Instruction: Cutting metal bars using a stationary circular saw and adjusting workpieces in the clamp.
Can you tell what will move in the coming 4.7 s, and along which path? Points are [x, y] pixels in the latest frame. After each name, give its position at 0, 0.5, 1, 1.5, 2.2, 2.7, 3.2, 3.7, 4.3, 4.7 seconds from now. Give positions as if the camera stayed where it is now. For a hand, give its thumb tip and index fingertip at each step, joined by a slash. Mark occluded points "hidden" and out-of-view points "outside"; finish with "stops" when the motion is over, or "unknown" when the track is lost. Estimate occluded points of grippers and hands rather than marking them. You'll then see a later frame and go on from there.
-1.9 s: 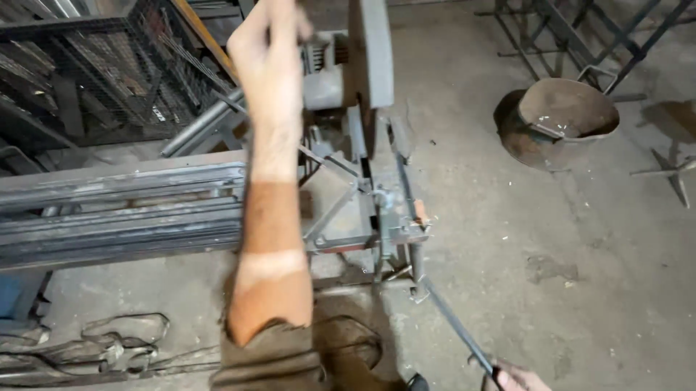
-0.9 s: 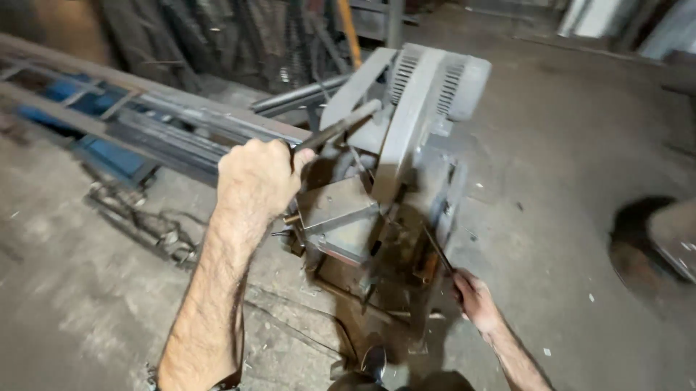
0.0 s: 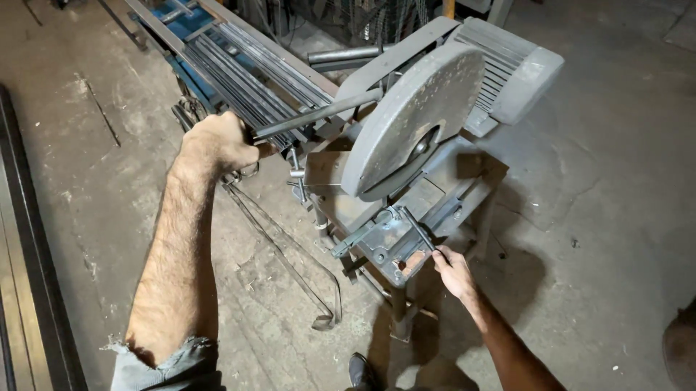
short metal bar: [423, 236] [416, 217] stops
left hand: [275, 151]/[239, 146] [252, 152]/[230, 150] [250, 159]/[232, 165] [255, 158]/[234, 160] [249, 152]/[234, 166] [258, 157]/[238, 163] [254, 161]/[240, 163] [276, 168]/[248, 173] [274, 165]/[247, 171] [269, 165]/[246, 165]
right hand: [435, 251]/[430, 254] [432, 240]/[427, 220] stops

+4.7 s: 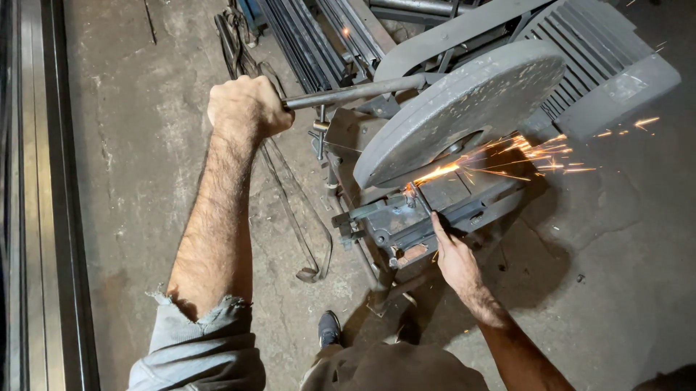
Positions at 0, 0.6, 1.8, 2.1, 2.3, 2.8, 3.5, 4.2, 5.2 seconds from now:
left hand: [282, 116]/[259, 110] [278, 115]/[254, 116] [274, 115]/[248, 117] [273, 117]/[247, 116] [274, 118]/[246, 121] [282, 118]/[252, 113] stops

